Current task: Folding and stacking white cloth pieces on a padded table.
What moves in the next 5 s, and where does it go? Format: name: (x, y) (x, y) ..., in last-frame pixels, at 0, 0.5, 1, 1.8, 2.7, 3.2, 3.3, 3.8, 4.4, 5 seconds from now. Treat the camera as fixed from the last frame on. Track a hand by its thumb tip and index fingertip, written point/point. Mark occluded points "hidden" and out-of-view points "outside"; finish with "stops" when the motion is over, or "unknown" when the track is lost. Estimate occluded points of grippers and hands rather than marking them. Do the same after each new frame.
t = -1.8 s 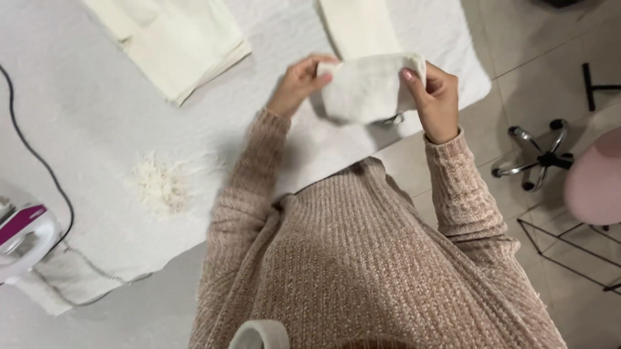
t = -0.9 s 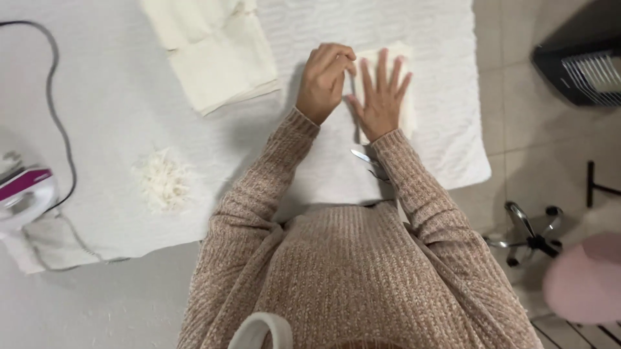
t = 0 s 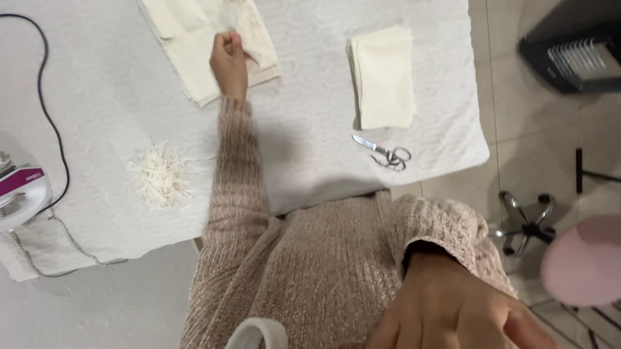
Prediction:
white cloth piece: (244, 37) (295, 112) (288, 119) (311, 115) (325, 135) (310, 139) (308, 139) (319, 138) (310, 148) (300, 146)
left hand: (241, 37)/(242, 38) (255, 107)/(259, 107) (317, 156)/(311, 147) (301, 118)/(301, 115) (321, 145)/(315, 140) (283, 118)/(281, 115) (287, 121)/(278, 107) (305, 166)/(304, 156) (286, 173)/(300, 169) (285, 169)/(289, 171)
right hand: (486, 288)/(465, 273) (303, 141)/(305, 86) (324, 152)/(326, 128) (305, 122)/(322, 120) (311, 116)/(325, 107) (297, 152)/(316, 141) (293, 154)/(308, 144) (319, 119)/(300, 118) (290, 134)/(292, 129) (292, 135)/(292, 132)

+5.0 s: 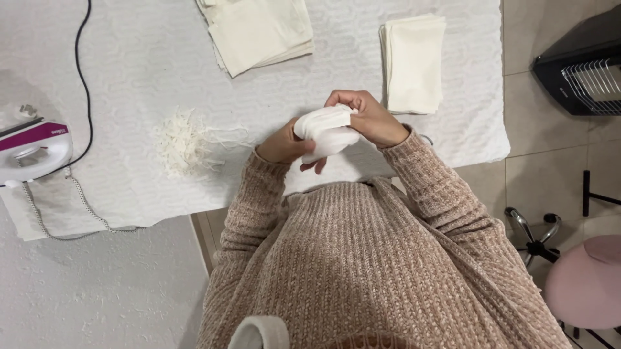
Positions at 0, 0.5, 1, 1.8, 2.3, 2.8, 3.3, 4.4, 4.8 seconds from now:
white cloth piece: (327, 132) (331, 125) (336, 122) (324, 117) (331, 115) (323, 111) (334, 95) (319, 107) (323, 113)
left hand: (324, 143)/(327, 147) (341, 145)/(329, 145) (337, 141)/(330, 141) (323, 98)/(319, 104) (326, 99)/(327, 98) (297, 107)/(298, 105) (286, 110)/(282, 106) (294, 108)/(288, 110) (293, 115)/(288, 118)
right hand: (328, 114)/(327, 113) (349, 117)/(336, 117) (338, 98)/(326, 95) (339, 133)/(328, 125) (348, 128)/(336, 119) (338, 122)/(327, 109) (374, 70)/(341, 74) (345, 110)/(353, 87) (356, 91)/(352, 88)

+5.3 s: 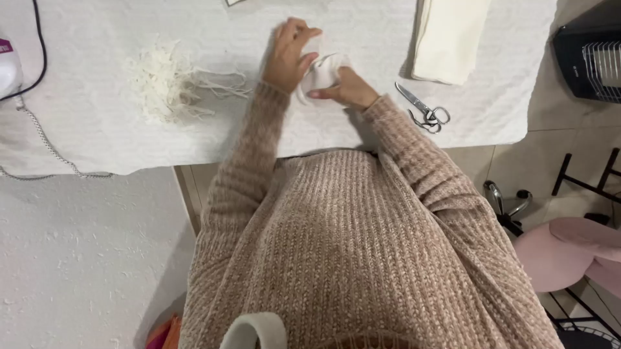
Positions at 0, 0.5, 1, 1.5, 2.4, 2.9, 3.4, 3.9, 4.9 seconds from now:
white cloth piece: (320, 76) (318, 85) (333, 79) (339, 80) (361, 51) (359, 64) (330, 72) (324, 79) (313, 82)
left hand: (317, 52)/(320, 35) (322, 57)/(309, 70) (335, 21)/(320, 44) (344, 21)/(329, 41) (331, 62)/(327, 54) (310, 73)/(311, 48) (274, 47)/(283, 56) (292, 60)/(282, 62) (362, 100)/(361, 60)
right hand: (314, 94)/(314, 76) (322, 87)/(318, 73) (329, 103)/(318, 74) (332, 100)/(316, 71) (346, 74)/(351, 51) (404, 46)/(370, 20) (396, 50)/(388, 43) (357, 60)/(358, 54) (348, 77)/(349, 48)

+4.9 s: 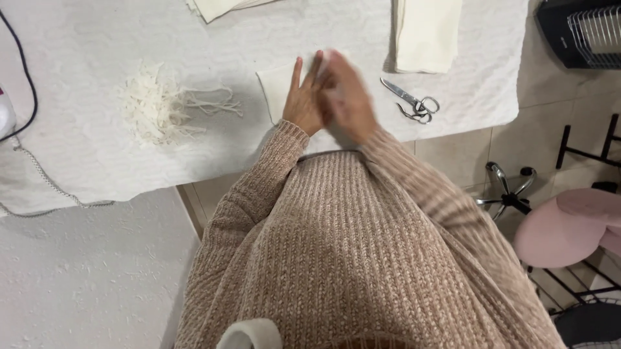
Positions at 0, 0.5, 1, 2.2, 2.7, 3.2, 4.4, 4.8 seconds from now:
white cloth piece: (296, 92) (303, 87) (315, 74) (405, 47) stops
white cloth piece: (228, 7) (228, 7) (228, 7) outside outside (275, 78) (311, 81) (337, 99)
left hand: (346, 103)/(341, 64) (289, 86)/(277, 56) (273, 59)/(268, 55) outside outside (245, 46)/(249, 43) (330, 100)/(326, 83) (333, 94)/(334, 94)
right hand: (327, 84)/(324, 56) (309, 76)/(324, 37) (339, 76)/(341, 68) (390, 103)/(408, 84) (369, 102)/(374, 88) (314, 79)/(328, 33) (329, 86)/(342, 90) (334, 73)/(347, 66)

